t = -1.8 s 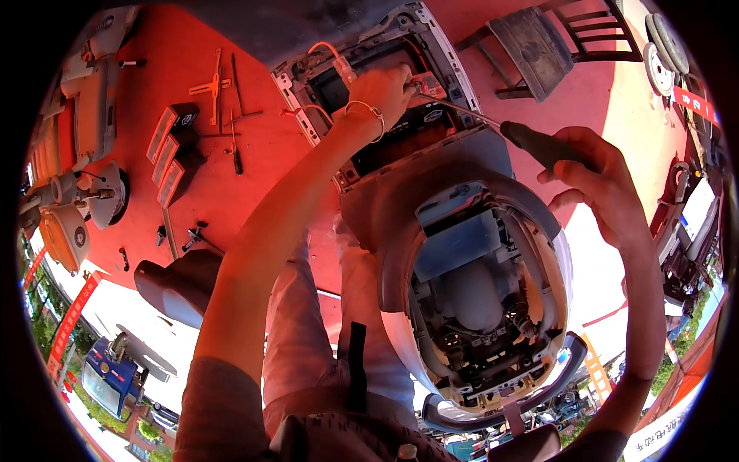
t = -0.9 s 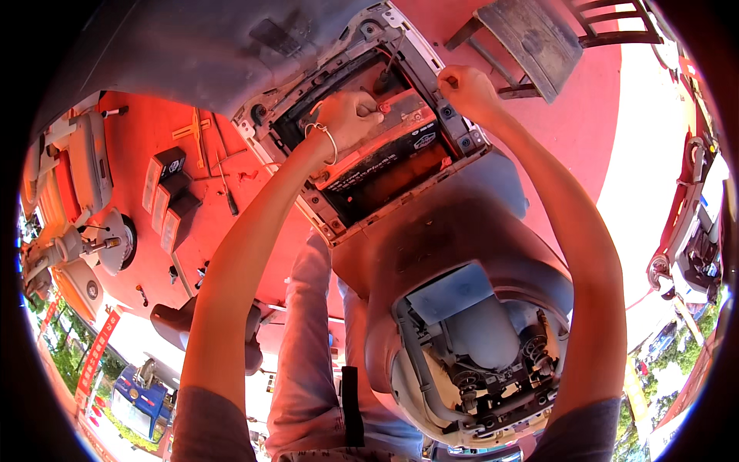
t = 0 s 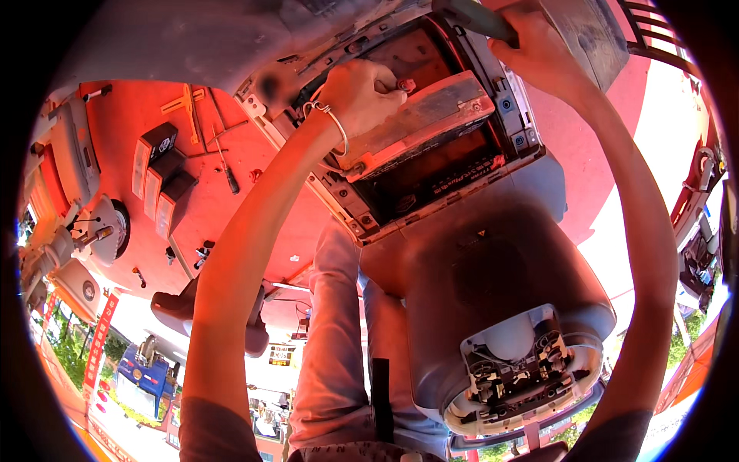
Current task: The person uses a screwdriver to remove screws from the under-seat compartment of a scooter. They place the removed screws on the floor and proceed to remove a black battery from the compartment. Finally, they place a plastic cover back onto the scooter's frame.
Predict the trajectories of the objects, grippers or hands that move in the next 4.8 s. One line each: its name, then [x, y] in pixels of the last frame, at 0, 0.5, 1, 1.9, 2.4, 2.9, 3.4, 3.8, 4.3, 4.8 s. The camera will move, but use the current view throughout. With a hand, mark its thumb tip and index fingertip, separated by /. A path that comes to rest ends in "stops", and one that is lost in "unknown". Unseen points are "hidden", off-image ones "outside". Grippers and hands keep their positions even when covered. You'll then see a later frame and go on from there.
long screwdriver with dark green handle: [464, 13] [634, 161] [594, 146] [577, 84] [572, 89] [555, 78] [553, 79] [540, 81] [548, 74] [520, 71]
orange cable with small fuse block: [402, 87] [444, 85] [455, 82] [468, 99] [471, 96] [471, 94] [473, 97] [472, 95] [477, 97] [461, 86]
left hand: [403, 96]/[390, 92] [447, 96]/[434, 102] [451, 98]/[438, 103] [464, 104]/[458, 98] [467, 102]/[465, 96] [469, 101]/[467, 95] [470, 97]/[471, 92] [468, 100]/[469, 94] [472, 99]/[474, 90] [553, 60]/[532, 14]
right hand: [493, 40]/[500, 36] [689, 191]/[664, 159] [641, 166]/[622, 143] [608, 57]/[620, 58] [603, 66]/[609, 45] [592, 49]/[595, 36] [593, 35]/[594, 30] [570, 62]/[554, 24] [560, 46]/[575, 35] [551, 19]/[559, 9]

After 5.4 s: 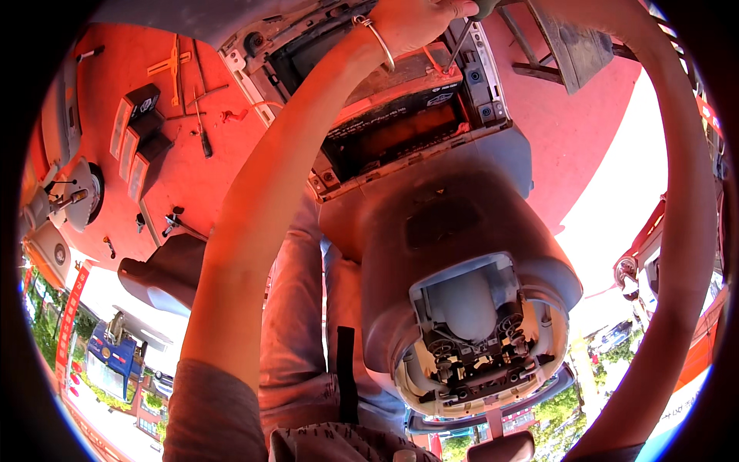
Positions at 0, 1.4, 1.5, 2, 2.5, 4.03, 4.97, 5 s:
long screwdriver with dark green handle: [478, 12] [505, 111] [505, 106] hidden hidden hidden hidden hidden
black battery with grey top: [388, 95] [388, 95] [388, 95] [373, 92] [373, 93] [257, 228] [151, 195] [152, 196]
orange cable with red terminal cap: [256, 104] [270, 107] [267, 106] [263, 108] [271, 123] [227, 342] [136, 229] [137, 228]
orange cable with small fuse block: [431, 59] [431, 59] [431, 59] [421, 44] [395, 39] [152, 369] [151, 188] [151, 188]
left hand: [487, 11]/outside [224, 123]/[236, 116] [230, 120]/[246, 111] [253, 113]/[285, 116] [273, 117]/[293, 117] [231, 395]/[230, 381] [134, 232]/[141, 233] [135, 232]/[142, 232]
right hand: outside [546, 86]/[545, 108] [541, 94]/[540, 113] [423, 40]/[435, 39] [409, 53]/[415, 53] [291, 391]/[413, 285] [139, 180]/[146, 190] [138, 182]/[145, 192]

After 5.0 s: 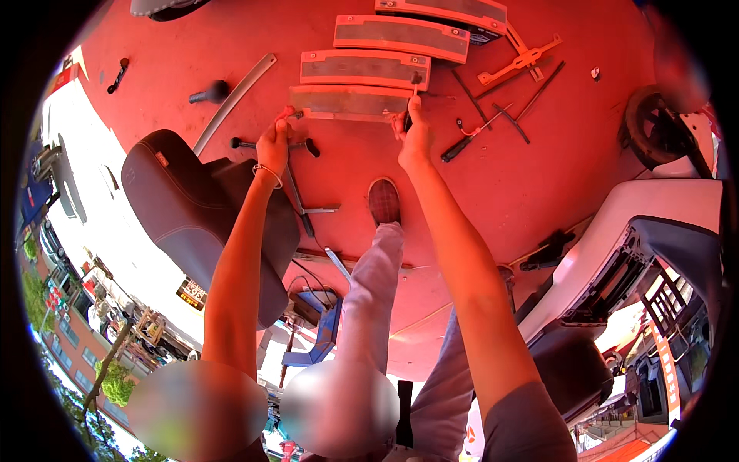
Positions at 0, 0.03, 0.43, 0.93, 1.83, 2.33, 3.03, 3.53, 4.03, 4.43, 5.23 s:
long screwdriver with dark green handle: hidden hidden hidden hidden [596, 260] [621, 336] [451, 156] [455, 151] [457, 147] [456, 144] [409, 142]
orange cable with red terminal cap: [286, 114] [279, 112] [272, 119] stops
orange cable with small fuse block: [409, 119] [405, 117] [348, 106] [348, 106] [348, 106] [348, 106] [352, 99] stops
left hand: [276, 113]/[288, 129] [272, 112]/[283, 128] [287, 152]/[286, 146] [461, 286]/[458, 281] [497, 301]/[495, 296] [388, 153]/[391, 142] [395, 106]/[394, 105] [390, 113]/[395, 111] [393, 112]/[397, 107] [394, 112]/[397, 105] [386, 118]/[375, 108]
right hand: [422, 95]/[409, 116] [413, 91]/[401, 113] [414, 164]/[415, 173] [585, 304]/[580, 306] [594, 255]/[596, 256] [643, 346]/[643, 338] [477, 156]/[482, 160] [480, 150]/[484, 156] [485, 142]/[482, 148] [485, 138]/[482, 148] [407, 157]/[427, 131]

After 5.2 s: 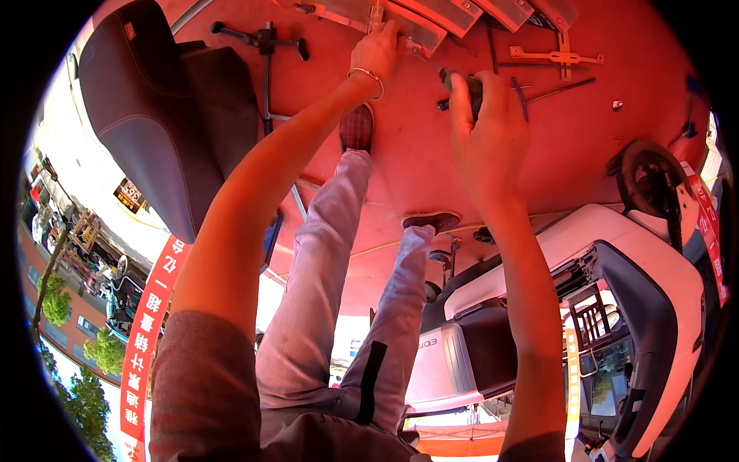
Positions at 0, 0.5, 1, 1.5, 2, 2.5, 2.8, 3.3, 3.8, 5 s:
long screwdriver with dark green handle: [449, 79] [445, 65] [448, 56] [452, 62] [441, 61] [445, 70] [553, 134] [520, 119] [512, 130] [419, 104]
orange cable with red terminal cap: [278, 4] [278, 4] [278, 4] [278, 4] [278, 4] [278, 4] [278, 4] [271, 4] outside outside
orange cable with small fuse block: [376, 16] [384, 25] [383, 23] [381, 34] [380, 34] [386, 40] [457, 70] [447, 67] stops
left hand: [405, 43]/[397, 29] [393, 51]/[394, 52] [396, 53]/[398, 53] [396, 57]/[395, 55] [397, 55]/[399, 54] [396, 66]/[399, 64] [463, 104]/[463, 104] [302, 17]/[285, 17] [315, 7]/[310, 14] [378, 14]/[397, 27]
right hand: [440, 93]/[475, 76] [447, 82]/[471, 60] [445, 73]/[454, 37] [456, 81]/[458, 49] [446, 74]/[446, 46] [445, 71]/[463, 62] [568, 130]/[588, 128] [583, 125]/[575, 140] [559, 156]/[542, 168] [465, 137]/[439, 162]

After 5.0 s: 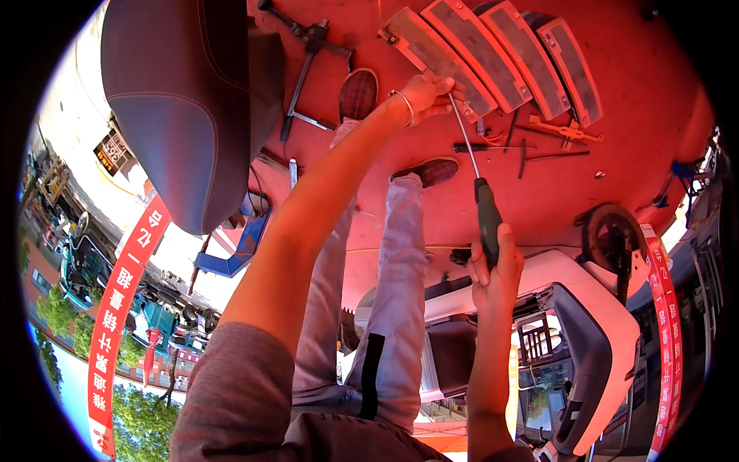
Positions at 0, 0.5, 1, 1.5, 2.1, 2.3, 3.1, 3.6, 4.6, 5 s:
long screwdriver with dark green handle: [482, 189] [458, 156] [419, 103] [383, 81] [391, 83] [390, 72] [378, 64] [379, 38] [370, 35] [369, 39]
orange cable with red terminal cap: [380, 16] [380, 16] [380, 16] [380, 16] [380, 16] [380, 16] [380, 16] [380, 16] [349, 31] [347, 31]
left hand: [453, 74]/[460, 87] [422, 68]/[442, 77] [406, 52]/[414, 58] [402, 43]/[409, 56] [391, 65]/[398, 79] [388, 49]/[393, 67] [374, 60]/[372, 75] [392, 42]/[384, 41] [380, 41]/[385, 45] [378, 41]/[384, 45]
right hand: [508, 227]/[484, 236] [473, 195]/[462, 188] [427, 128]/[422, 133] [377, 82]/[374, 95] [397, 66]/[386, 67] [396, 55]/[383, 57] [356, 64]/[366, 85] [374, 43]/[397, 28] [387, 47]/[375, 21] [380, 60]/[376, 34]

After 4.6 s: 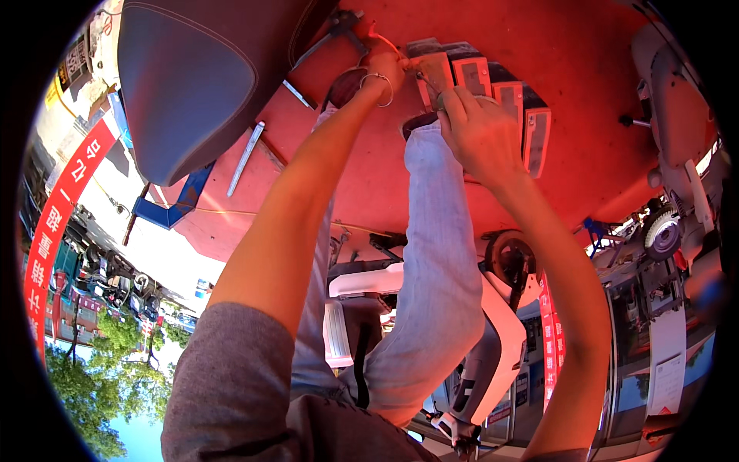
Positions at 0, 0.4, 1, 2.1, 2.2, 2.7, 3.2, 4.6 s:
long screwdriver with dark green handle: [440, 100] [438, 102] [441, 104] [432, 98] [428, 89] [431, 89] [439, 94] [462, 300]
orange cable with red terminal cap: [388, 43] [387, 42] [386, 44] [393, 40] [394, 38] [397, 38] [404, 35] [463, 186]
left hand: [406, 61]/[406, 65] [404, 61]/[405, 64] [403, 60]/[404, 64] [404, 57]/[409, 59] [407, 56]/[410, 59] [408, 60]/[412, 59] [404, 58]/[409, 56] [450, 192]/[444, 187]
right hand: [444, 114]/[452, 96] [436, 122]/[446, 104] [451, 132]/[446, 108] [425, 128]/[429, 108] [437, 125]/[438, 103] [434, 122]/[439, 100] [432, 131]/[437, 111] [464, 326]/[459, 321]

